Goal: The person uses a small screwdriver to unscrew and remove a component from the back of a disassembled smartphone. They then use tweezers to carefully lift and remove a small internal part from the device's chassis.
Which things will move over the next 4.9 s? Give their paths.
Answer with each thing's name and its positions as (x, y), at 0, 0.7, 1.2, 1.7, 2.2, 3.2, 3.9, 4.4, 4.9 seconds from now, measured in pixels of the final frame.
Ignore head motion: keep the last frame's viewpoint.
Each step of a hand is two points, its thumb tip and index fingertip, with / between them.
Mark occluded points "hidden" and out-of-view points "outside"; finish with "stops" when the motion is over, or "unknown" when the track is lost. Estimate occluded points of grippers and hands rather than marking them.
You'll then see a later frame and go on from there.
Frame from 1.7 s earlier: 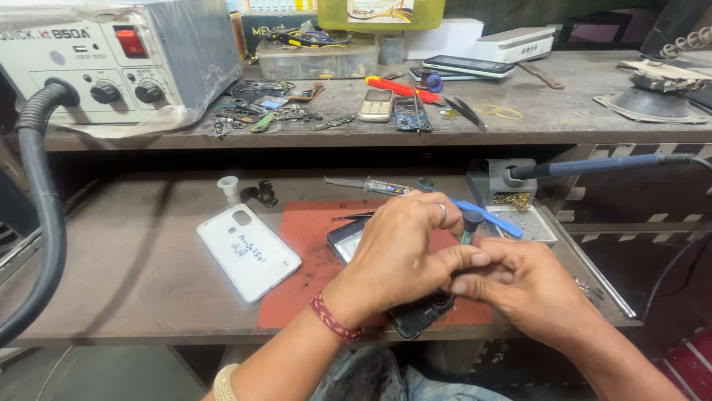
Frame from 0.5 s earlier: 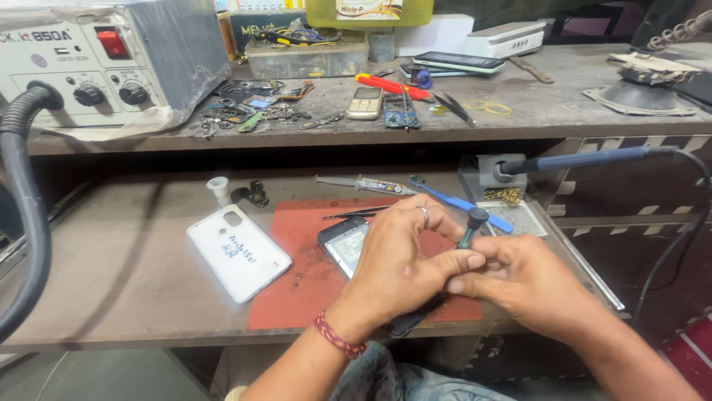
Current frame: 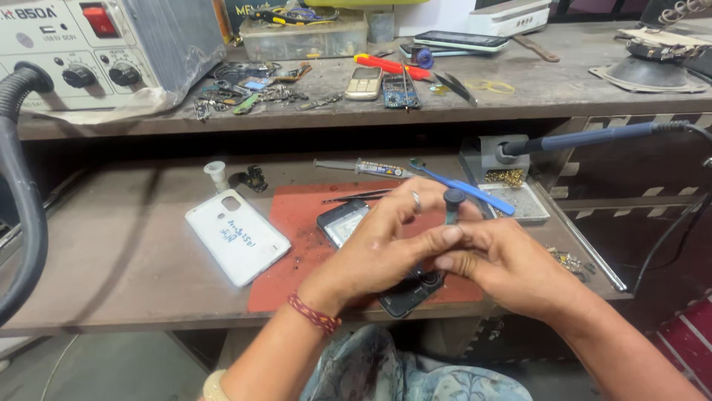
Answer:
small black and teal screwdriver: (449, 226) (450, 225) (454, 236) (441, 226) (447, 228) (452, 212) (430, 239) stops
left hand: (458, 234)/(466, 209) (468, 239)/(432, 223) (454, 236)/(456, 229) (462, 238)/(421, 224) (449, 238)/(451, 234) (427, 228)/(439, 200) (403, 249)/(406, 234) (394, 278)/(413, 246) (393, 279)/(410, 249)
right hand: (438, 263)/(424, 256) (442, 258)/(464, 262) (446, 265)/(435, 262) (432, 266)/(457, 263) (444, 261)/(439, 265) (447, 232)/(418, 211) (427, 252)/(426, 226) (440, 266)/(440, 258) (428, 262)/(433, 256)

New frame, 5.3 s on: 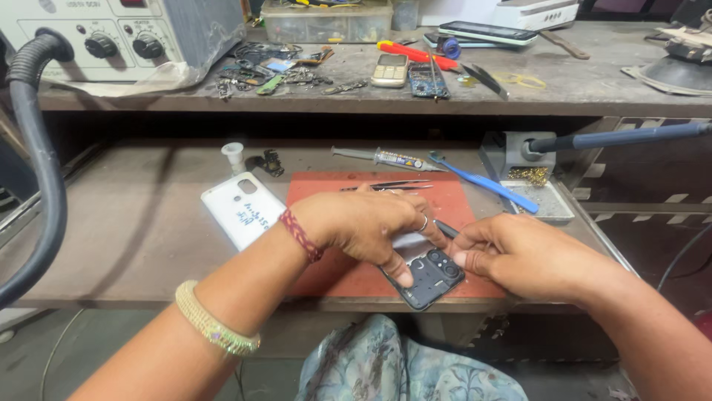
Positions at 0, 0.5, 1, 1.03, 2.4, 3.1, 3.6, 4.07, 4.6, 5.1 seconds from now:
small black and teal screwdriver: (448, 232) (448, 232) hidden hidden (462, 226) (463, 188) (457, 187) (455, 185) (452, 184) (449, 181)
black smartphone with exposed back: (403, 254) (405, 253) (391, 256) (390, 253) (394, 239) stops
left hand: (397, 289)/(448, 251) (392, 285)/(432, 236) (413, 252)/(441, 234) (413, 249)/(440, 231) (431, 229)/(447, 219) (436, 225)/(428, 224) (432, 224)/(430, 224) (425, 218)/(434, 218) (400, 207)/(442, 213) (403, 216)/(437, 214)
right hand: (453, 260)/(456, 260) (449, 258)/(443, 260) (460, 253)/(452, 243) (460, 251)/(451, 240) (465, 235)/(471, 222) (466, 204)/(469, 191) (459, 205)/(458, 193) (456, 202)/(456, 191) (452, 203)/(452, 193) (452, 205)/(448, 189)

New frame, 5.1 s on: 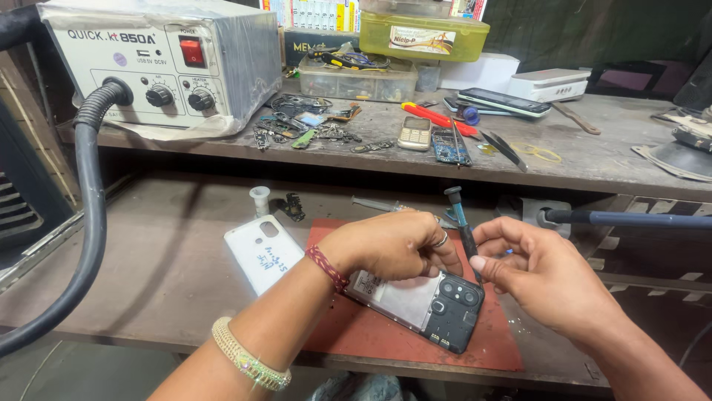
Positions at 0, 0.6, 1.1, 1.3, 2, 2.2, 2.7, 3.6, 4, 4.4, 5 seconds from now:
small black and teal screwdriver: (467, 238) (479, 232) (478, 254) (478, 261) (480, 271) (484, 274) (489, 279) (502, 281) (497, 275) (502, 284) (496, 275)
left hand: (423, 271)/(457, 272) (445, 285)/(457, 276) (447, 308)/(460, 297) (442, 309)/(456, 299) (464, 295)/(472, 269) (480, 281)/(489, 256) (498, 269)/(499, 260) (521, 283)/(514, 264) (519, 289)/(493, 259) (518, 273)/(538, 272) (526, 295)/(497, 262)
right hand: (472, 265)/(468, 248) (479, 254)/(478, 245) (482, 279)/(478, 268) (480, 284)/(475, 272) (481, 291)/(469, 273) (486, 297)/(477, 280) (492, 299)/(478, 285) (494, 306)/(482, 295) (482, 302)/(485, 297) (493, 301)/(476, 271) (483, 307)/(494, 306)

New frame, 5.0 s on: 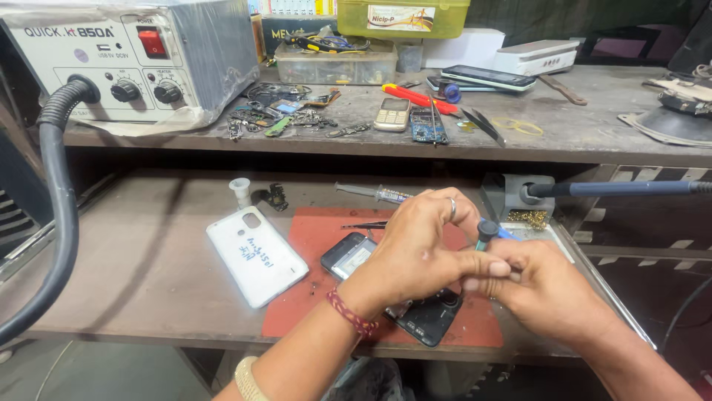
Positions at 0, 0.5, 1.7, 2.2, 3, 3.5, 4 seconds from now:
left hand: (503, 272)/(474, 240) (490, 259)/(496, 244) (495, 255)/(469, 225) (496, 252)/(514, 238) (494, 250)/(516, 227) (490, 247)/(502, 221) (505, 246)/(517, 220)
right hand: (468, 286)/(479, 285) (476, 280)/(466, 277) (476, 288)/(484, 278) (479, 276)/(462, 235) (472, 282)/(479, 284) (473, 280)/(458, 276) (466, 273)/(457, 267)

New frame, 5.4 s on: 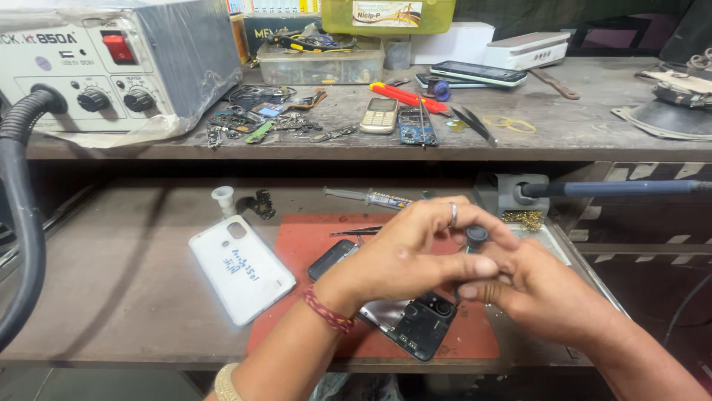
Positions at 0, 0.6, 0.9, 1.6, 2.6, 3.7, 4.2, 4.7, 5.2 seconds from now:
small black and teal screwdriver: (467, 265) (472, 267) (454, 257) (459, 258) (478, 250) (474, 260) (471, 268) (455, 265) (464, 250)
left hand: (499, 272)/(511, 244) (496, 279)/(484, 225) (502, 272)/(469, 245) (478, 268)/(459, 242) (460, 237)/(452, 238) (459, 243)/(454, 244) (476, 246)/(496, 243) (473, 259)/(459, 234) (487, 250)/(460, 242)
right hand: (465, 295)/(467, 288) (470, 294)/(486, 297) (461, 290)/(459, 283) (465, 293)/(460, 287) (480, 271)/(460, 253) (474, 286)/(449, 275) (471, 290)/(448, 284) (470, 293)/(453, 274) (457, 273)/(448, 272)

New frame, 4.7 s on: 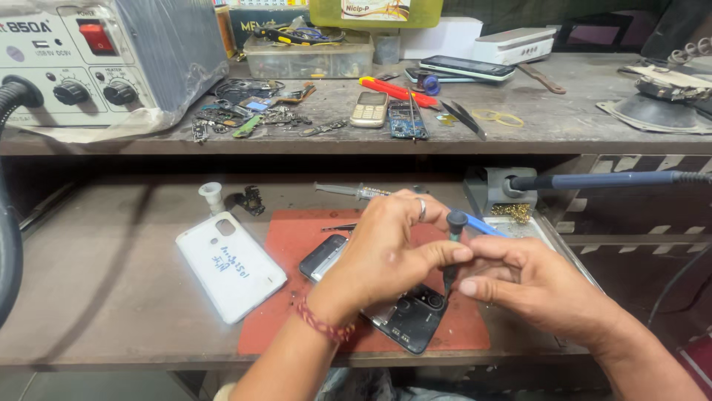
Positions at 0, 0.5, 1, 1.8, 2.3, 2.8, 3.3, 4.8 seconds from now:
small black and teal screwdriver: (452, 260) (460, 244) (476, 256) (479, 254) (466, 257) (468, 251) (466, 248) (459, 257)
left hand: (471, 253)/(456, 228) (485, 243)/(457, 236) (493, 253)/(492, 247) (491, 242)/(515, 237) (494, 276)/(474, 243) (480, 254)/(479, 235) (495, 262)/(451, 237) (475, 243)/(487, 236)
right hand: (467, 287)/(450, 268) (453, 267)/(445, 266) (476, 277)/(462, 274) (475, 277)/(457, 269) (463, 284)/(452, 283) (463, 274)/(446, 260) (459, 279)/(451, 270) (465, 274)/(444, 262)

